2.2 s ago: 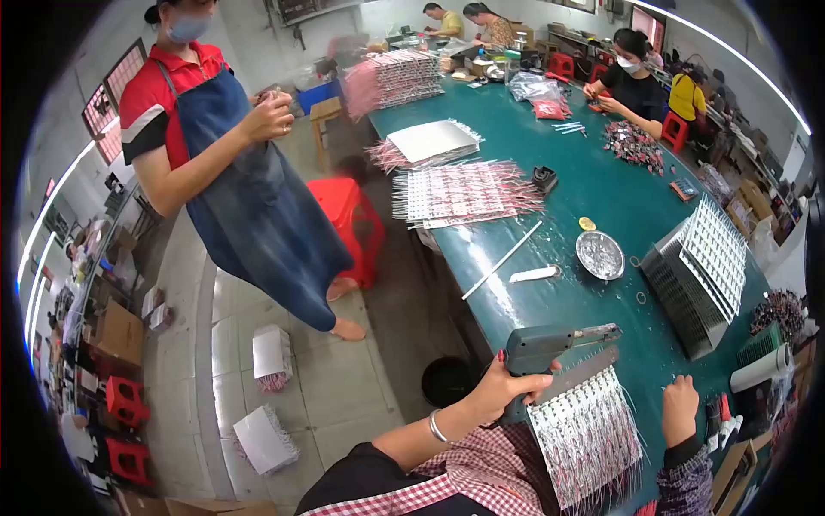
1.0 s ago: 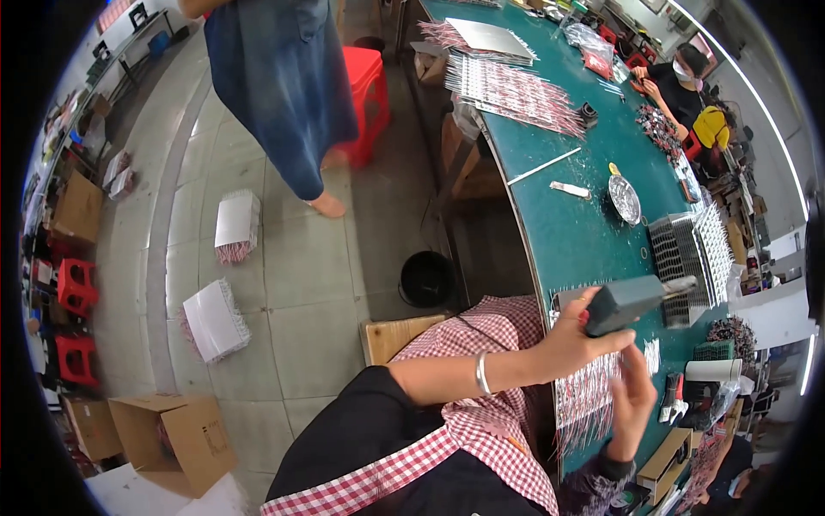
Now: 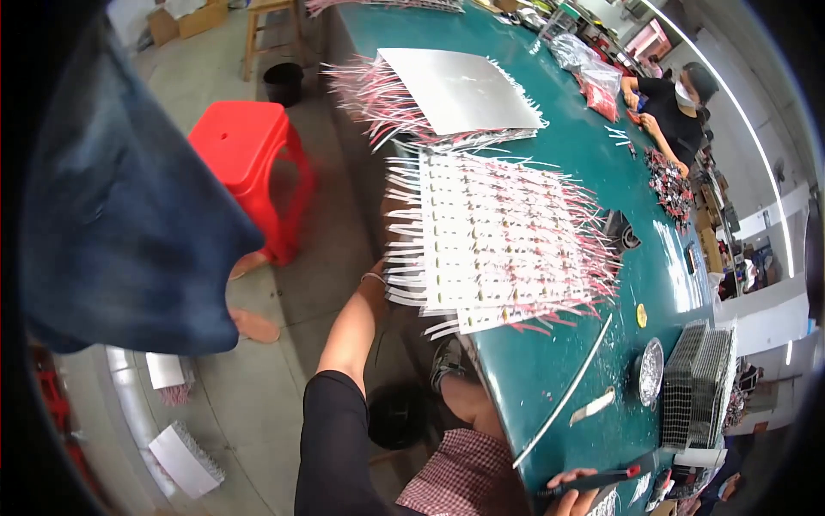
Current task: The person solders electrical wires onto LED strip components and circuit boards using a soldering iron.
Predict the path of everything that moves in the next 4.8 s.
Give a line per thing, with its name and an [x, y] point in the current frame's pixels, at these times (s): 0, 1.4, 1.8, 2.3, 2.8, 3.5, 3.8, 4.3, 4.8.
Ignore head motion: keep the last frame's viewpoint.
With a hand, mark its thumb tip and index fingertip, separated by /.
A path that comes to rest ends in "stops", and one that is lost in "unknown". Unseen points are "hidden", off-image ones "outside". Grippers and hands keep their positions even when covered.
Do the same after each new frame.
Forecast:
dark green soldering gun: [621, 475] [631, 461] [630, 462] [621, 467] [613, 470] [611, 447] [615, 445] [607, 437] [602, 439]
thin white stick: hidden [336, 207] [336, 207] [323, 197] [308, 186] [129, 100] [136, 94] [150, 45] [208, 62]
left hand: [404, 250]/[402, 250] [294, 327]/[295, 316] [281, 293]/[265, 272] [352, 198]/[346, 193] [300, 192]/[306, 177] [138, 114]/[132, 115] [140, 107]/[140, 110] [150, 63]/[155, 67] [197, 87]/[206, 101]
right hand: [567, 489]/[577, 467] [580, 481]/[584, 461] [584, 483]/[590, 459] [569, 498]/[582, 479] [572, 484]/[575, 468] [569, 468]/[563, 447] [570, 469]/[566, 447] [558, 456]/[556, 446] [557, 461]/[554, 441]

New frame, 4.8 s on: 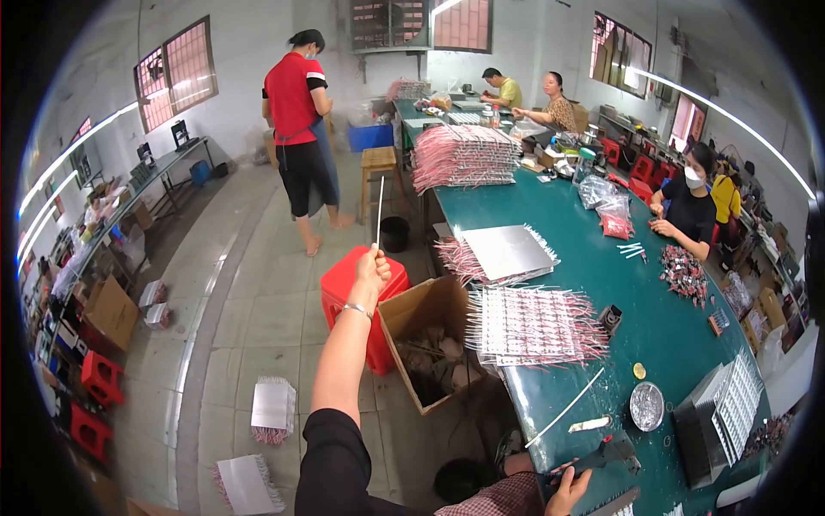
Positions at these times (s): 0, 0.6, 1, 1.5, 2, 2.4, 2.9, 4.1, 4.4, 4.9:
dark green soldering gun: [606, 455] [603, 454] [602, 452] [598, 452] [598, 453] [600, 447] [603, 446] [596, 433] stops
thin white stick: [379, 232] [409, 235] [455, 242] [515, 239] [514, 235] [447, 219] [450, 247] [410, 201] [413, 204] [471, 339]
left hand: [371, 242]/[378, 252] [401, 246]/[405, 266] [451, 258]/[457, 256] [507, 268]/[507, 262] [504, 249]/[507, 273] [441, 221]/[451, 241] [452, 259]/[461, 262] [404, 199]/[407, 220] [409, 220]/[421, 235] [463, 341]/[477, 339]
right hand: [566, 467]/[570, 462] [569, 466]/[572, 461] [565, 465]/[566, 468] [559, 465]/[560, 471] [557, 466]/[561, 467] [561, 464]/[562, 465] [565, 461]/[565, 462] [559, 451]/[563, 449] stops

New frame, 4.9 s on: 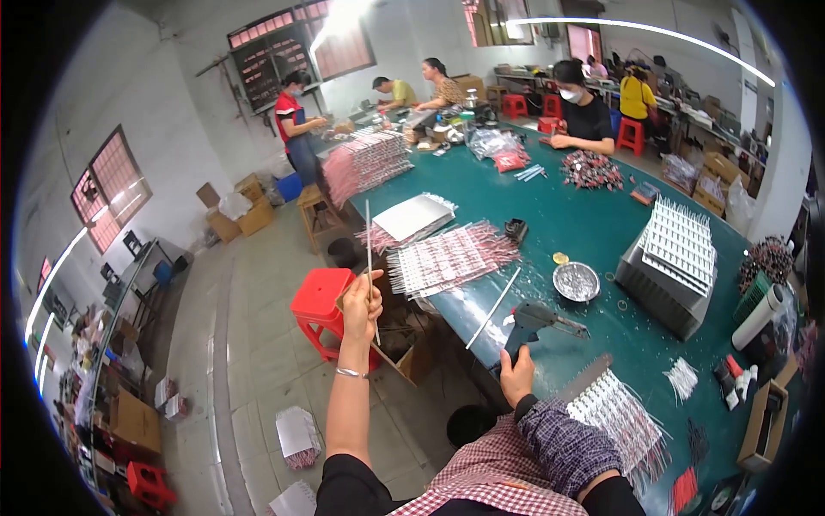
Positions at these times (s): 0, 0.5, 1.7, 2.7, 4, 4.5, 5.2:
thin white stick: [370, 272] [381, 220] [358, 209] [409, 384] [414, 359] [403, 353] [391, 329]
left hand: [365, 276]/[378, 273] [380, 216]/[383, 200] [346, 195]/[354, 193] [399, 365]/[406, 378] [412, 358]/[417, 354] [401, 350]/[407, 347] [393, 326]/[392, 322]

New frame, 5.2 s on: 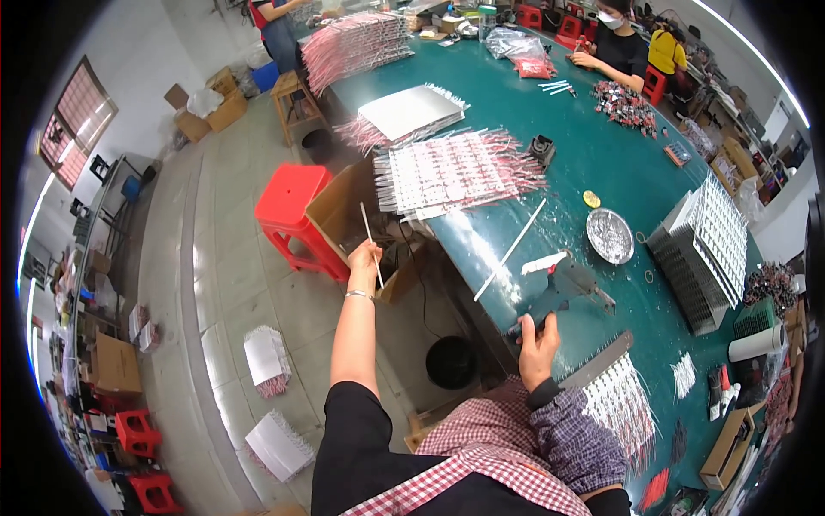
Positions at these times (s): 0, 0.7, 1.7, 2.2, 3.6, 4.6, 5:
dark green soldering gun: [567, 285] [564, 290] [563, 294] [550, 299] [544, 287] [474, 367] [446, 361]
open cardboard scrap box: [361, 228] [361, 228] [362, 234] [366, 207] hidden hidden hidden
left hand: [374, 242]/[373, 237] [381, 257]/[382, 254] [374, 287]/[374, 287] [390, 241]/[391, 238] [398, 313]/[403, 307] [468, 394]/[492, 352] [466, 402]/[480, 360]
right hand: [526, 318]/[529, 319] [522, 324]/[530, 321] [530, 321]/[532, 315] [518, 332]/[525, 323] [509, 324]/[524, 327] [505, 468]/[516, 440] outside

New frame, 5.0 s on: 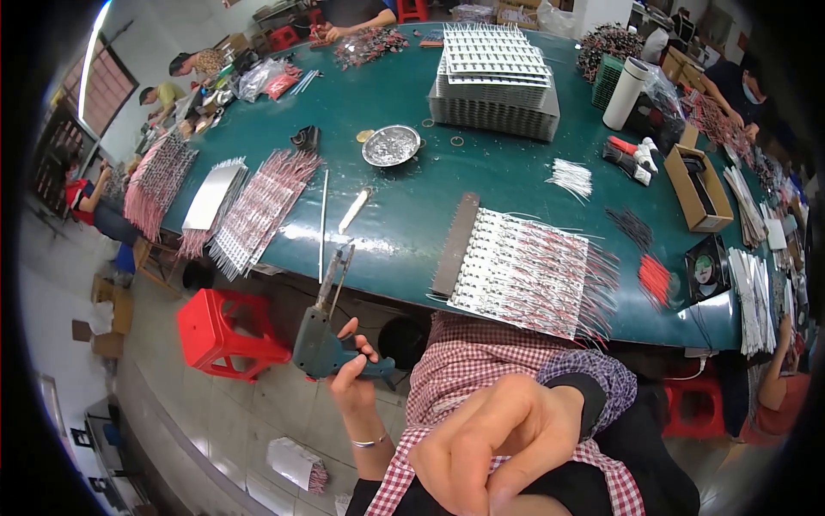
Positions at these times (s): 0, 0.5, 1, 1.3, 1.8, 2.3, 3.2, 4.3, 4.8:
dark green soldering gun: [317, 342] [312, 333] [382, 300] [414, 290] [387, 274] [407, 261] [399, 260] [404, 264] [442, 266]
small bunch of black wires: [630, 227] [630, 227] [630, 227] [630, 227] [630, 227] [618, 218] [627, 207] [508, 220] [512, 224]
left hand: [361, 360]/[348, 321] [361, 345]/[341, 308] [424, 319]/[412, 281] [455, 310]/[441, 274] [425, 298]/[412, 265] [438, 286]/[421, 254] [431, 281]/[411, 254] [433, 279]/[415, 256] [461, 278]/[454, 268]
right hand: [508, 512]/[455, 510] [519, 500]/[471, 513] [599, 446]/[561, 466] [542, 301]/[543, 262] [652, 251]/[651, 242] [621, 221]/[622, 211] [625, 207]/[630, 202] [518, 223]/[507, 213] [520, 233]/[507, 219]

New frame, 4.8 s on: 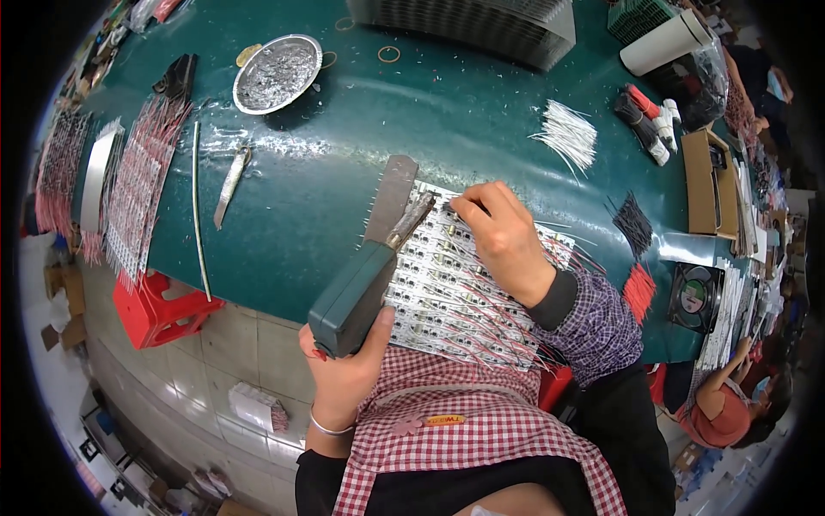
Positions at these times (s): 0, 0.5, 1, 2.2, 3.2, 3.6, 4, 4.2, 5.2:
dark green soldering gun: [355, 294] [368, 288] [363, 292] [350, 285] [339, 309] [354, 306] [363, 303] [356, 307] [351, 323]
small bunch of black wires: [467, 204] [466, 203] [465, 203] [467, 202] [466, 220] [465, 218] [465, 219] [465, 218] [462, 231]
left hand: [383, 312]/[372, 296] [395, 306]/[384, 301] [394, 307]/[382, 301] [383, 303]/[361, 289] [374, 326]/[355, 299] [382, 321]/[371, 307] [390, 320]/[376, 314] [388, 323]/[375, 318] [377, 339]/[364, 321]
right hand: [478, 220]/[460, 202] [475, 220]/[459, 200] [471, 221]/[462, 203] [472, 221]/[461, 202] [475, 231]/[458, 218] [471, 236]/[457, 218] [470, 237]/[456, 217] [470, 236]/[455, 216] [470, 249]/[454, 229]

